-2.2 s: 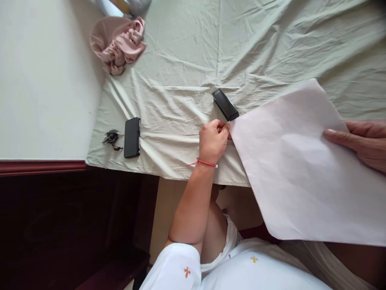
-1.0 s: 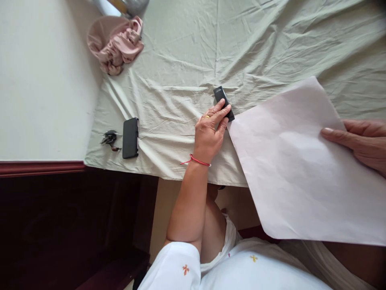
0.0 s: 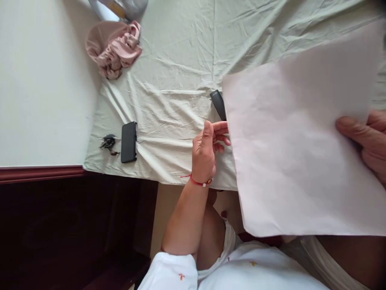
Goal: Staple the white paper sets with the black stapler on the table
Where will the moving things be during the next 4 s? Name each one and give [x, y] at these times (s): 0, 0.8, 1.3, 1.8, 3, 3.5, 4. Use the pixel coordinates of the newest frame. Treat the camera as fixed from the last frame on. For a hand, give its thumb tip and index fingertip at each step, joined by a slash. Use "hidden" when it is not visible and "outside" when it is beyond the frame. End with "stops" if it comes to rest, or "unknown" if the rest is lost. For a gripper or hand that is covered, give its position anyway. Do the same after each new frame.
stack of white paper sheets: [299, 147] [284, 148] [280, 147] [282, 147] [281, 148] [282, 148] [285, 148]
left hand: [205, 120]/[228, 127] [228, 125]/[226, 133] [227, 126]/[228, 132] [230, 133]/[232, 130] [227, 136]/[231, 129] stops
right hand: [336, 119]/[325, 116] [312, 126]/[317, 114] [311, 123]/[315, 112] [317, 121]/[321, 111] [320, 116]/[327, 108] [316, 119]/[321, 113] [320, 118]/[326, 114]

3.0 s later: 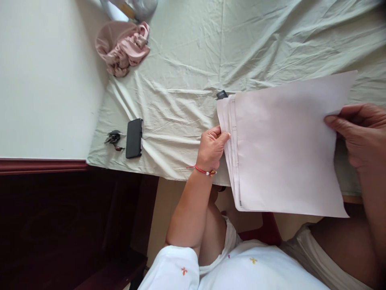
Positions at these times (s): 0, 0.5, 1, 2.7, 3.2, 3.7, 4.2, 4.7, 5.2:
stack of white paper sheets: [285, 147] [285, 147] [288, 147] [289, 143] [285, 143] [282, 145] [279, 145] [277, 144] [281, 146]
left hand: [233, 134]/[237, 128] [234, 134]/[238, 128] [234, 134]/[238, 129] [237, 125]/[235, 123] [236, 125]/[234, 122] [237, 123]/[236, 122] [244, 128]/[237, 124] stops
right hand: [322, 118]/[328, 111] [318, 121]/[323, 116] [322, 120]/[327, 117] [328, 116]/[335, 113] [322, 117]/[330, 113] [321, 119]/[327, 115] [320, 118]/[327, 109] [319, 117]/[322, 104] unknown

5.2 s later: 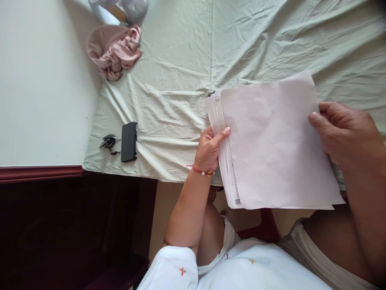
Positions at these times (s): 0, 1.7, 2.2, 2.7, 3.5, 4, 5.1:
stack of white paper sheets: [270, 145] [272, 75] [260, 122] [262, 123] [281, 145] [296, 180] [289, 160]
left hand: [233, 127]/[231, 124] [203, 117]/[195, 107] [207, 133]/[194, 121] [211, 143]/[204, 136] [225, 142]/[228, 137] [254, 172]/[242, 172] [223, 125]/[222, 128]

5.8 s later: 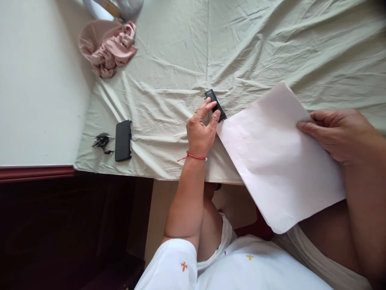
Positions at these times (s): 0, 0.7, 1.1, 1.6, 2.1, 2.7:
left hand: [220, 111]/[219, 103] [223, 113]/[220, 104] [217, 128]/[213, 115] [216, 124]/[217, 126] [209, 125]/[225, 107] [209, 130]/[227, 110]
right hand: [295, 127]/[293, 128] [301, 128]/[297, 128] [300, 129]/[296, 131] [298, 126]/[296, 128] [302, 125]/[300, 126] [305, 125]/[304, 127]

